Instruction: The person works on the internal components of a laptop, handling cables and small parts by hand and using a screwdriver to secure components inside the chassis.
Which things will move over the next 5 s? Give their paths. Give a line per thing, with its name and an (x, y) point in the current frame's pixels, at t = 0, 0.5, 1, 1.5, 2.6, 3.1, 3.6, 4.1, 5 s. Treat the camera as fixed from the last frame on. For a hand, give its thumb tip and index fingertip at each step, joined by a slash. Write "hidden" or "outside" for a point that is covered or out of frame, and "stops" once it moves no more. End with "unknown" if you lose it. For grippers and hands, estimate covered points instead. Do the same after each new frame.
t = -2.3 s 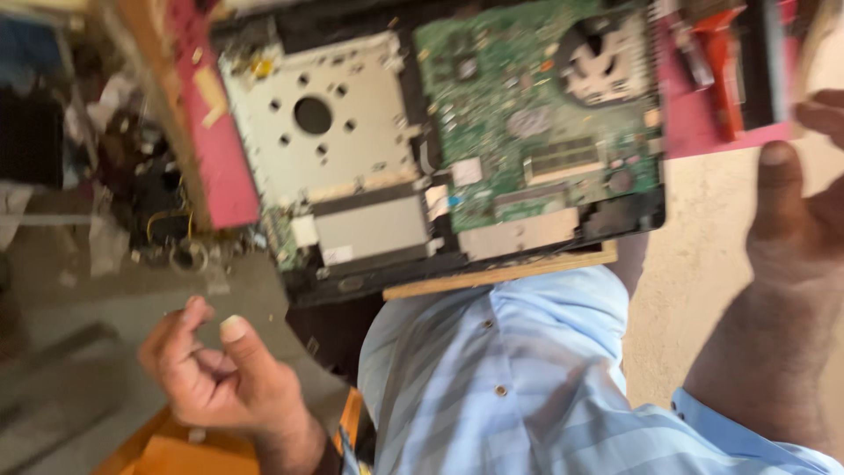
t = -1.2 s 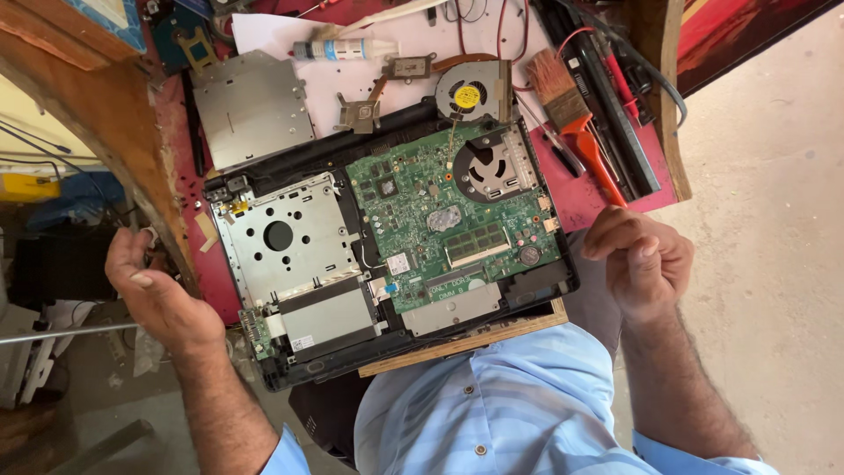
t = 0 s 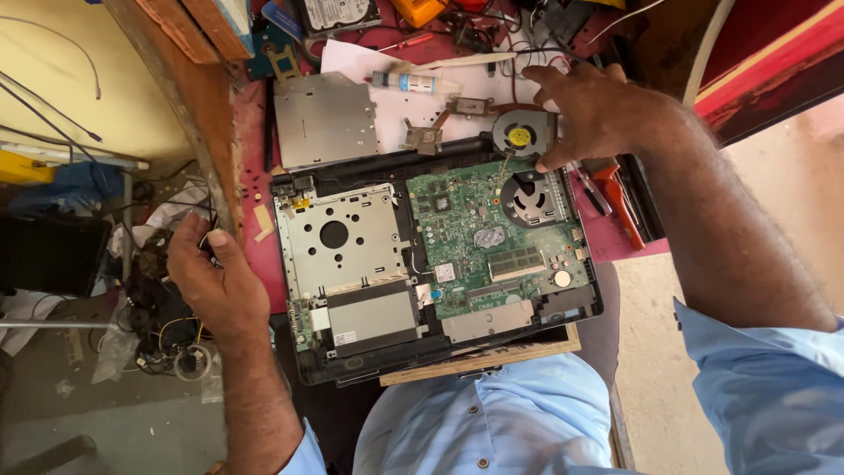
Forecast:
cooling fan with copper heat pipe: (496, 129) (496, 129) (486, 114) (499, 139) (512, 164) (520, 203) (513, 210) (514, 201) (514, 201)
left hand: (219, 232)/(193, 219) (219, 229)/(193, 217) (211, 231)/(188, 218) (217, 226)/(184, 216) (469, 177)/(462, 166) (503, 230)/(500, 217) (489, 238)/(482, 235) (498, 237)/(491, 240) (508, 235)/(501, 242)
right hand: (547, 173)/(531, 68) (533, 168)/(529, 53) (530, 161)/(542, 62) (534, 178)/(557, 100) (539, 181)/(577, 152) (570, 227)/(573, 217) (558, 239)/(561, 234) (565, 237)/(559, 221) (577, 243)/(560, 226)

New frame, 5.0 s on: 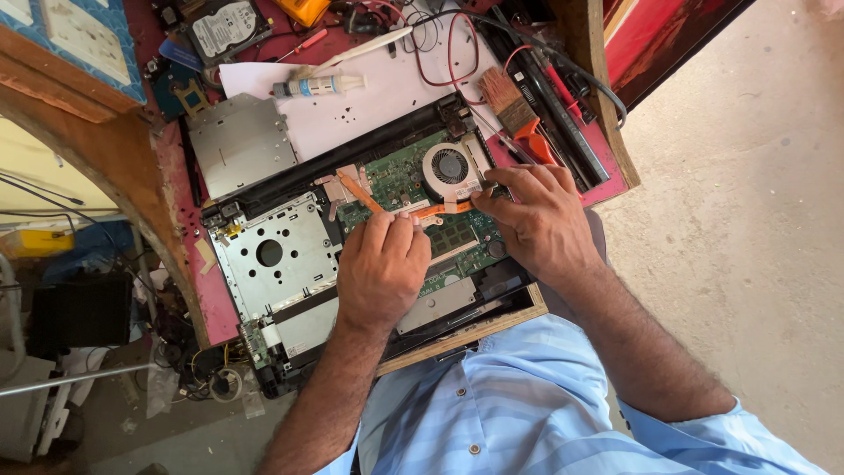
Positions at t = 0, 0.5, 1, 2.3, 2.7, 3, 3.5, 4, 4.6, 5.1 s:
cooling fan with copper heat pipe: (430, 185) (448, 176) (444, 184) (434, 177) (432, 174) (430, 184) (457, 195) (454, 196) (456, 192) (454, 182)
left hand: (418, 223)/(412, 231) (429, 215)/(425, 225) (412, 205)/(415, 210) (437, 208)/(433, 209) (436, 207)/(432, 208) (424, 210)/(416, 200) (385, 202)/(383, 191) (386, 202)/(383, 192) (389, 202)/(383, 192) (392, 200)/(390, 197)
right hand: (500, 212)/(474, 200) (561, 210)/(563, 199) (625, 247)/(632, 233) (495, 202)/(494, 179) (495, 197)/(492, 176) (495, 200)/(495, 176) (492, 202)/(498, 184) (489, 199)/(497, 184) (493, 185)/(495, 176) (495, 178)/(493, 165)

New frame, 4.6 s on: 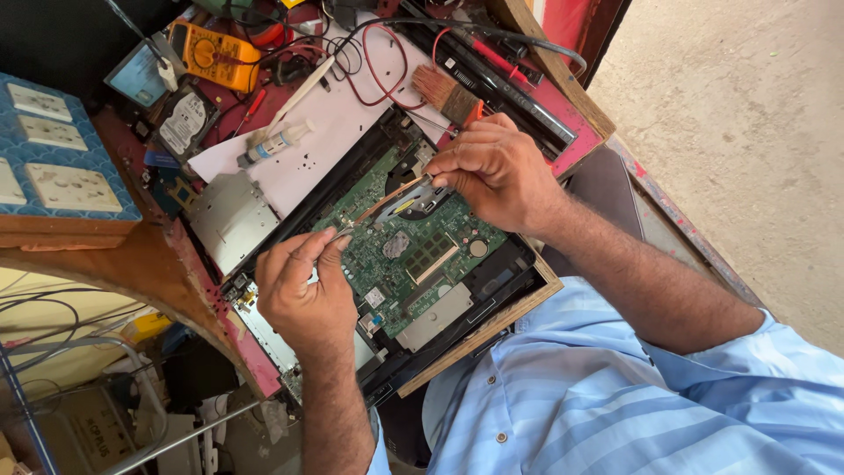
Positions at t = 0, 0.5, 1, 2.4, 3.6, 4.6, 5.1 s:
cooling fan with copper heat pipe: (401, 203) (395, 194) (373, 200) (363, 204) (364, 202) (362, 220) (368, 221)
left hand: (343, 235)/(330, 230) (344, 233)/(339, 233) (368, 239)/(363, 238) (365, 252)/(364, 244) (321, 315)/(282, 309) (220, 390)/(201, 393) (182, 361)/(179, 357)
right hand: (432, 183)/(432, 173) (433, 174)/(426, 162) (438, 189)/(432, 176) (400, 225)/(383, 201) (404, 225)/(386, 205) (410, 229)/(376, 215) (404, 236)/(383, 224)

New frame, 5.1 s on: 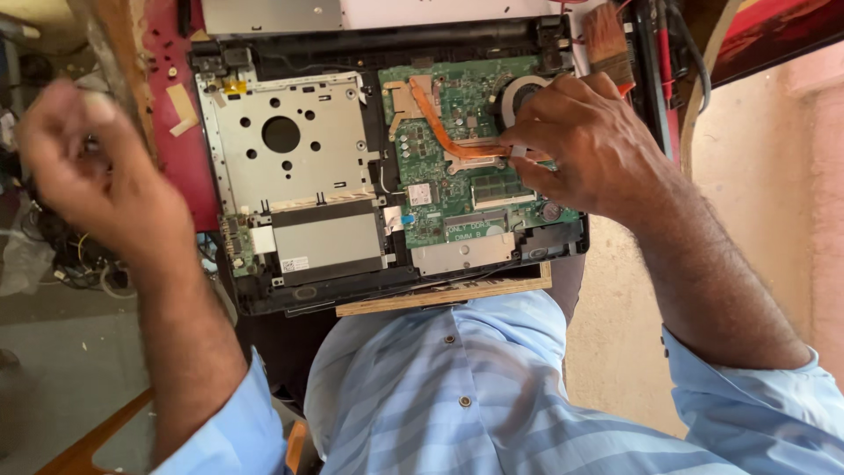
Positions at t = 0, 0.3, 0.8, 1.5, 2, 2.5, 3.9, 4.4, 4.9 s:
cooling fan with copper heat pipe: (493, 124) (498, 118) (495, 117) (501, 121) (497, 123) (495, 120) (463, 120) (458, 123) (454, 125)
left hand: (107, 100)/(92, 90) (140, 103)/(106, 89) (146, 107)/(107, 89) (153, 109)/(112, 90) (154, 91)/(126, 95) (156, 102)/(118, 93) (157, 115)/(152, 148) (164, 120)/(175, 166) unknown
right hand: (517, 166)/(510, 139) (521, 162)/(512, 135) (518, 159)/(509, 142) (519, 160)/(508, 139) (517, 166)/(510, 142) (512, 161)/(501, 140) (423, 115)/(386, 73) (425, 115)/(387, 87) (413, 109)/(391, 100)

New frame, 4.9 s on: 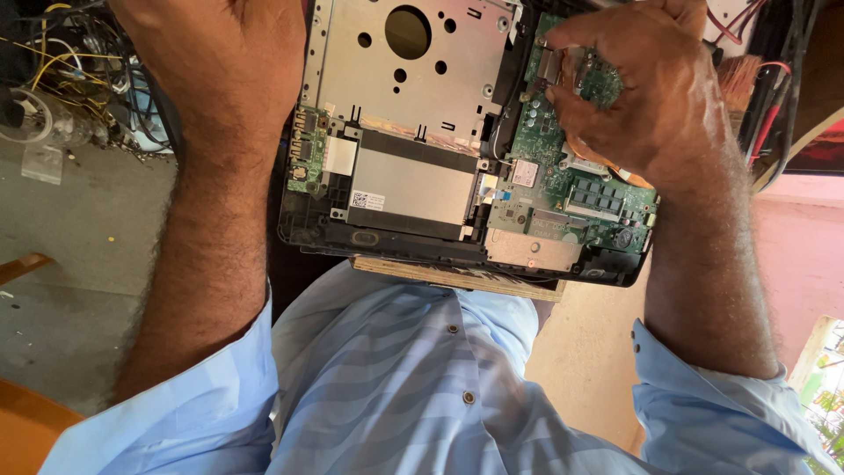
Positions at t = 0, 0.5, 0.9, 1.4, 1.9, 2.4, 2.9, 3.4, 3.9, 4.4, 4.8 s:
cooling fan with copper heat pipe: (591, 116) (587, 123) (598, 122) (654, 122) (650, 125) (641, 129) (644, 127) (652, 127) (644, 122) (622, 116) (633, 125)
right hand: (575, 81)/(569, 60) (559, 96)/(560, 82) (607, 111)/(612, 85) (641, 205)/(623, 175) (630, 188)/(610, 158) (634, 207)/(608, 173) (712, 211)/(713, 188) (731, 240)/(710, 154) (720, 222)/(705, 146) (680, 167)/(696, 106) (767, 195)/(786, 164)

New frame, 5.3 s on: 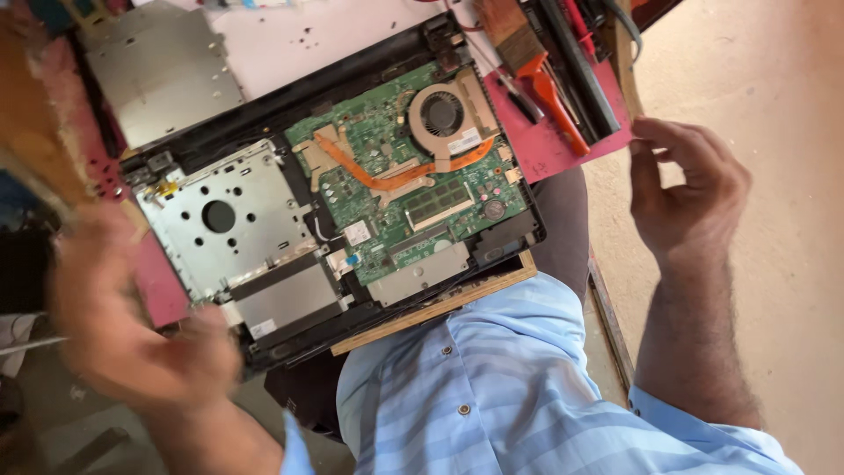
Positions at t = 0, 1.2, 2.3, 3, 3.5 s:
small black-handled screwdriver: (510, 91) (547, 119) (369, 150) (350, 168) (346, 168)
left hand: (220, 306)/(126, 225) (40, 273)/(9, 215) (68, 266)/(38, 219) (71, 252)/(73, 224) (67, 252)/(50, 225)
right hand: (644, 141)/(635, 130) (581, 135)/(608, 84) (390, 175)/(417, 114) (368, 187)/(388, 149) (364, 167)/(383, 140)

